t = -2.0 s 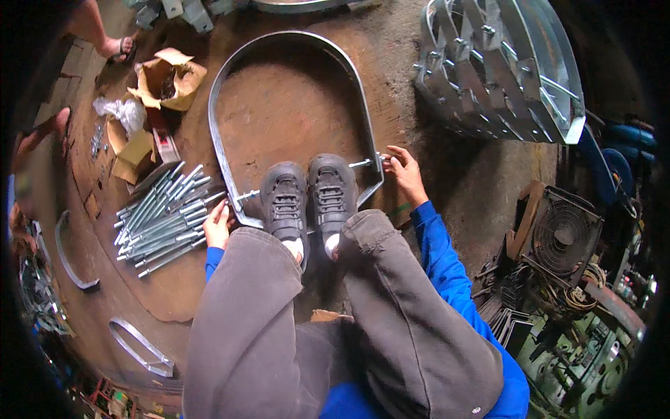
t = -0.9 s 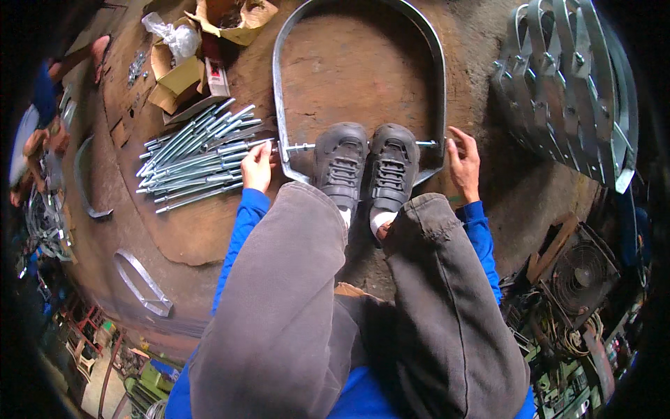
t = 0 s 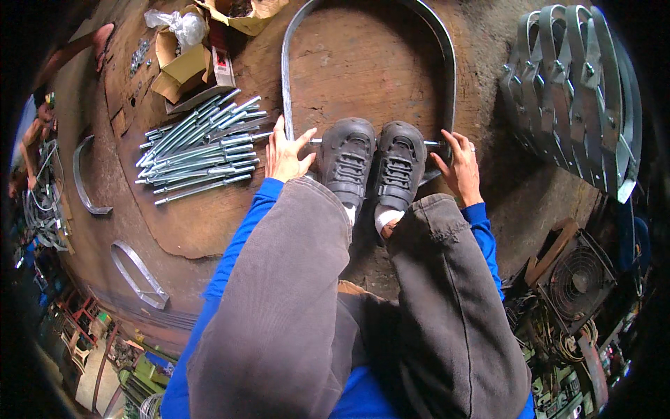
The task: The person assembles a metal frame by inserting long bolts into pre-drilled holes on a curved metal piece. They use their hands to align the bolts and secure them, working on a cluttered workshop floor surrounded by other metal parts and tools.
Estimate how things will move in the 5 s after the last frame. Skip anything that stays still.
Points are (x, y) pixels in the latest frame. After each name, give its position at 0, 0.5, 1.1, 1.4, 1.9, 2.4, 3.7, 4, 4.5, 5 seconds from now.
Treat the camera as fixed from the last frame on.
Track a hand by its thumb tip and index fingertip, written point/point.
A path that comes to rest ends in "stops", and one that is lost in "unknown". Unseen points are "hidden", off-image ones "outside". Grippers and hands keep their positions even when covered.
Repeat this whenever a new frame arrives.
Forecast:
small steel hex nut: (313, 141) (311, 142) (309, 140) (309, 141) (307, 141) (307, 141) (304, 142) (301, 141) stops
left hand: (312, 155)/(312, 128) (308, 137)/(295, 116) (310, 150)/(296, 109) (309, 136)/(285, 104) (307, 147)/(306, 129) (299, 127)/(283, 93) (291, 122)/(292, 95) (289, 123)/(289, 85) (298, 151)/(299, 133) (294, 148)/(298, 132)
right hand: (436, 154)/(445, 138) (434, 153)/(445, 140) (439, 152)/(448, 139) (437, 152)/(447, 137) (439, 155)/(445, 138) (439, 156)/(448, 128) (433, 141)/(437, 129) (433, 138)/(436, 126) (442, 140)/(443, 127) (450, 156)/(458, 131)

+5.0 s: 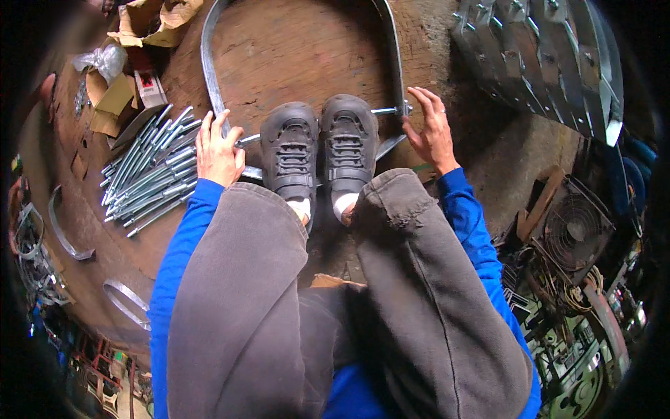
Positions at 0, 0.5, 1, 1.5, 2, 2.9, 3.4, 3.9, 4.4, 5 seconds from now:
left hand: (238, 150)/(238, 133) (237, 143)/(233, 124) (236, 144)/(232, 122) (242, 151)/(240, 130) (245, 155)/(235, 136) (247, 154)/(235, 137) (239, 151)/(235, 140) (238, 150)/(234, 138) (216, 149)/(217, 148) (228, 143)/(231, 135)
right hand: (407, 120)/(408, 92) (397, 126)/(396, 104) (398, 125)/(395, 103) (399, 125)/(397, 103) (399, 124)/(397, 102) (398, 123)/(396, 105) (397, 119)/(397, 107) (414, 108)/(413, 97) (413, 106)/(410, 98) (424, 104)/(420, 97)

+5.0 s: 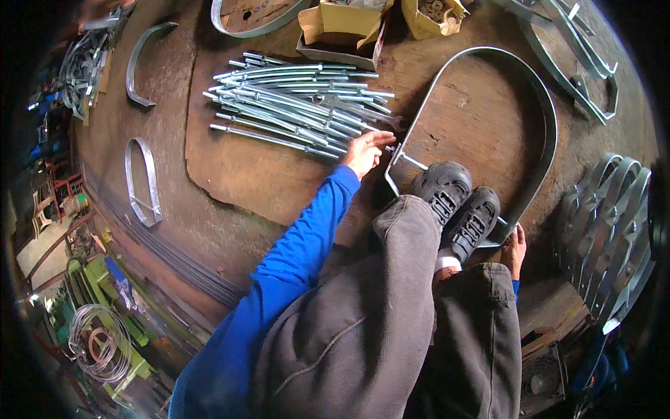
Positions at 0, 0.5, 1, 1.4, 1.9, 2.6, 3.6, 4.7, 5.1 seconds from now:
left hand: (385, 144)/(390, 139) (382, 143)/(379, 144) (358, 132)/(356, 134) (352, 129)/(350, 130) (362, 135)/(361, 137) (365, 135)/(364, 139) (367, 135)/(364, 137) (373, 138)/(368, 144) (371, 134)/(363, 145)
right hand: (514, 229)/(513, 221) (511, 228)/(509, 221) (510, 223)/(498, 226) (506, 221)/(496, 224) (506, 223)/(497, 224) (496, 231)/(505, 219) (516, 221)/(513, 220) (512, 219)/(503, 228) (506, 224)/(499, 227)

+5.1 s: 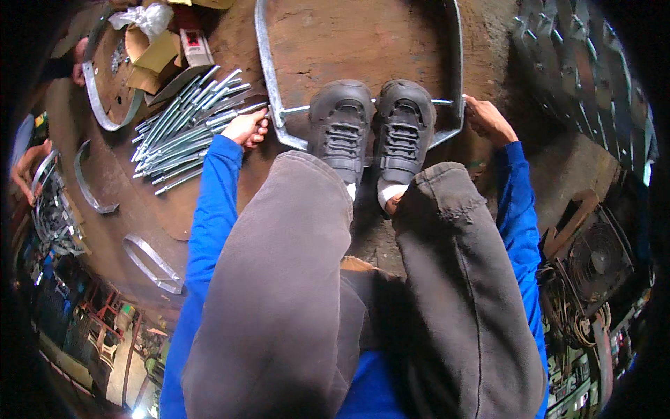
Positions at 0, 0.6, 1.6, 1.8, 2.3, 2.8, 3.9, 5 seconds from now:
left hand: (264, 109)/(263, 123) (261, 110)/(261, 120) (262, 106)/(259, 124) (260, 106)/(263, 118) (263, 111)/(266, 120) (260, 114)/(261, 121) (272, 122)/(268, 112) (269, 122)/(268, 113)
right hand: (463, 103)/(459, 110) (461, 97)/(464, 111) (463, 92)/(459, 116) (459, 91)/(462, 116) (460, 93)/(460, 116) (458, 95)/(459, 111) (449, 118)/(453, 99) (458, 103)/(459, 102)

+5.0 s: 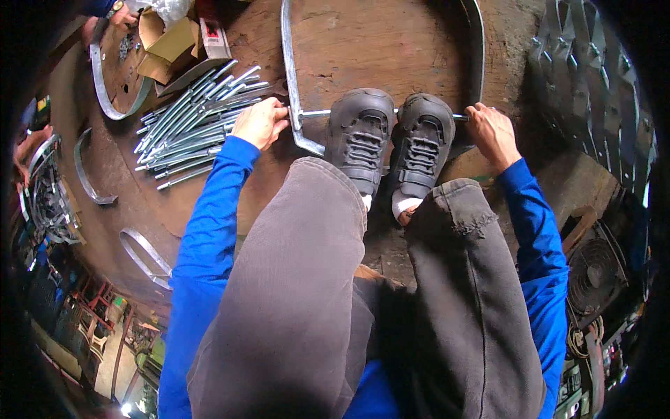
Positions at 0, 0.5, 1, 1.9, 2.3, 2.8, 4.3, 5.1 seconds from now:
curved metal strap frame: (383, 57) (386, 53) (387, 54) (383, 34) (380, 37) (382, 43) stops
open-end steel wrench: (243, 98) (243, 98) (243, 98) (243, 98) (243, 98) (243, 98) (250, 95) (378, 67)
left hand: (284, 123)/(284, 113) (291, 122)/(288, 114) (291, 122)/(289, 115) (312, 108)/(310, 107) (285, 105)/(282, 92) (265, 120)/(262, 102) (249, 108)/(245, 95) (377, 106)/(379, 94)
right hand: (474, 119)/(475, 118) (471, 118)/(473, 119) (471, 123)/(473, 120) (473, 120)/(473, 117) (476, 132)/(477, 113) (484, 147)/(488, 131) (474, 148)/(478, 132) (386, 137)/(382, 102)

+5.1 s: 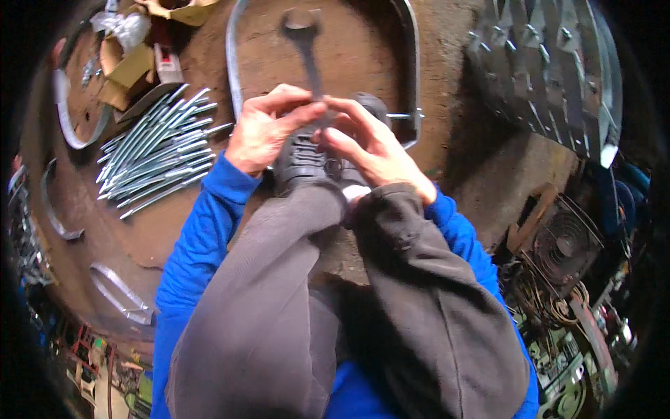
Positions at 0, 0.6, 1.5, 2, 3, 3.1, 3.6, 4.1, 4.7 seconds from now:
open-end steel wrench: (312, 75) (445, 134) (422, 152) (443, 117) (422, 79) (422, 78) (416, 77) (421, 81) (436, 143)
left hand: (316, 113)/(319, 102) (253, 143)/(252, 128) (258, 137)/(257, 128) (255, 135)/(255, 126) (255, 134)/(256, 124) (254, 137)/(254, 127) (251, 136)/(253, 125) (252, 135)/(253, 125) (260, 133)/(261, 125)
right hand: (325, 140)/(322, 109) (459, 151)/(457, 134) (424, 191)/(431, 156) (468, 123)/(471, 126) (428, 32)/(418, 39) (432, 36)/(421, 39) (428, 33)/(414, 40) (436, 20)/(424, 30) (457, 176)/(441, 168)

